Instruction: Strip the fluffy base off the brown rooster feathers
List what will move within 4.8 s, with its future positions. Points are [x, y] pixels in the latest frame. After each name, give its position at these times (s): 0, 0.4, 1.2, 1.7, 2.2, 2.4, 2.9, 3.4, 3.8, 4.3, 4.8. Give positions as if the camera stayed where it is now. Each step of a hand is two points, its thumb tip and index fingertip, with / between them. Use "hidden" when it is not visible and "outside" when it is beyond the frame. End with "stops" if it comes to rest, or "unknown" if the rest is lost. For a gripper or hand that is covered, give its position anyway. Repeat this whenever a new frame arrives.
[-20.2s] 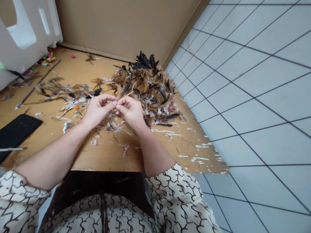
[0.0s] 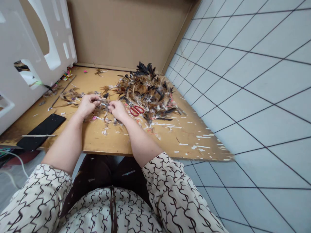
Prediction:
light brown rooster feather bunch: [106, 98] [113, 95] [107, 97] [116, 94] [106, 94] [107, 95] [114, 91] stops
left hand: [100, 103]/[102, 103] [98, 102]/[100, 101] [103, 103]/[104, 102] [98, 97]/[97, 94] [109, 99]/[104, 98] [109, 100]/[105, 99] [111, 101]/[110, 102] [111, 105]/[113, 106] [113, 103]/[112, 105] [113, 102]/[109, 103] [111, 103]/[109, 103]
right hand: [109, 108]/[110, 111] [113, 100]/[114, 103] [109, 103]/[111, 105] [114, 98]/[117, 100] [107, 102]/[109, 102] [104, 104]/[107, 106] [108, 97]/[112, 99] [108, 99]/[113, 101] stops

